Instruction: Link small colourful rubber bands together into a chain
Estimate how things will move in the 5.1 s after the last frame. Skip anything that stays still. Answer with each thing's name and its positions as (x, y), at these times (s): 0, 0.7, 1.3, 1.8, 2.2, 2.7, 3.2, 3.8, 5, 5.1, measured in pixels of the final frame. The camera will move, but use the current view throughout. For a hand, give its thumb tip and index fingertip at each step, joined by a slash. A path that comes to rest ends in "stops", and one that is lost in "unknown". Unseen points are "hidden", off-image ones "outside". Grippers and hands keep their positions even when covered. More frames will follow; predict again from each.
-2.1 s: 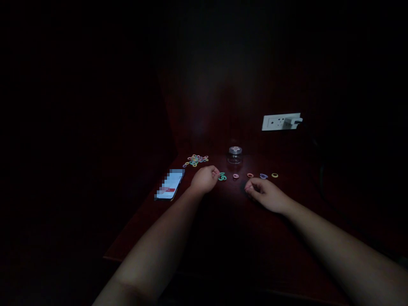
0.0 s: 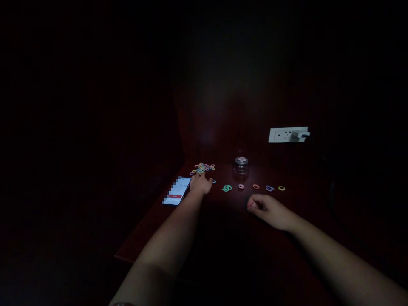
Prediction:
yellow rubber band: hidden hidden hidden hidden hidden (206, 175) (225, 180) (248, 197) (249, 214) (250, 212)
left hand: (212, 178)/(204, 173) (206, 177)/(202, 171) (204, 175)/(203, 168) (205, 172)/(205, 172) (203, 172)/(204, 175) (205, 173)/(206, 177) (223, 178)/(225, 180) (246, 194)/(247, 193) (251, 221)/(247, 223) (250, 219)/(246, 221)
right hand: (248, 209)/(251, 212) (248, 210)/(251, 212) (248, 209)/(252, 214) (248, 210)/(252, 213) (248, 210)/(252, 214) (248, 210)/(251, 213) (248, 210)/(250, 212) (247, 201)/(249, 206) (250, 214)/(258, 221) (250, 214)/(257, 220)

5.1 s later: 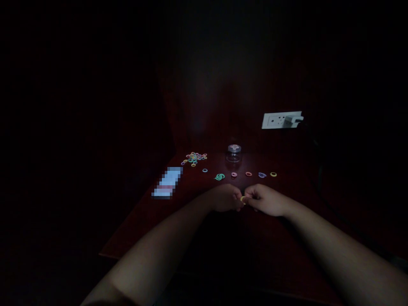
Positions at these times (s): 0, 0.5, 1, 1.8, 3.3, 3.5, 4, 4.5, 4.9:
left hand: (244, 205)/(240, 207) (234, 198)/(229, 197) (215, 183)/(221, 176) (243, 201)/(239, 202) (223, 182)/(225, 172) (229, 185)/(228, 174) (243, 196)/(241, 198) stops
right hand: (243, 201)/(251, 206) (243, 201)/(250, 207) (243, 201)/(251, 207) (243, 198)/(249, 204) (242, 199)/(249, 204) (242, 199)/(249, 204) (242, 194)/(248, 200) (243, 195)/(244, 198) (245, 198)/(247, 201)

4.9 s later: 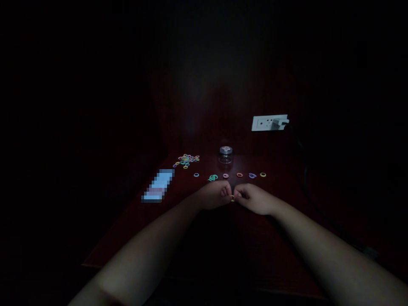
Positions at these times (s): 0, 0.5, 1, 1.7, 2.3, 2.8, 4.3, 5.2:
yellow rubber band: (233, 198) (238, 195) (236, 192) (235, 187) stops
left hand: (233, 200)/(231, 198) (232, 201)/(233, 197) (233, 197)/(232, 199) (235, 193)/(233, 192) (233, 190)/(230, 191) (236, 188)/(231, 192) (235, 191)/(232, 191) (235, 188)/(232, 186)
right hand: (236, 199)/(238, 202) (239, 191)/(243, 196) (239, 189)/(243, 194) (236, 186)/(239, 191) (237, 188)/(239, 192) (237, 192)/(236, 191) (235, 188)/(236, 192) (235, 190)/(233, 183)

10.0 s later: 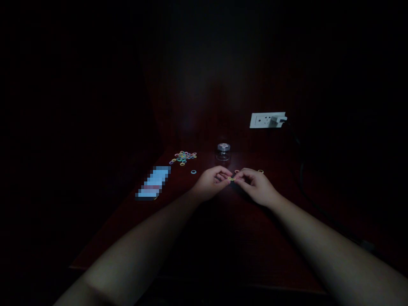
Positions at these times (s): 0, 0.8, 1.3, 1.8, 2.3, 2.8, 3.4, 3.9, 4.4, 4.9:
right hand: (235, 180)/(233, 182) (234, 180)/(234, 183) (236, 178)/(236, 180) (235, 180)/(236, 180) (235, 181)/(236, 181) (236, 177)/(238, 180) (240, 179)/(243, 184) (236, 177)/(237, 180) stops

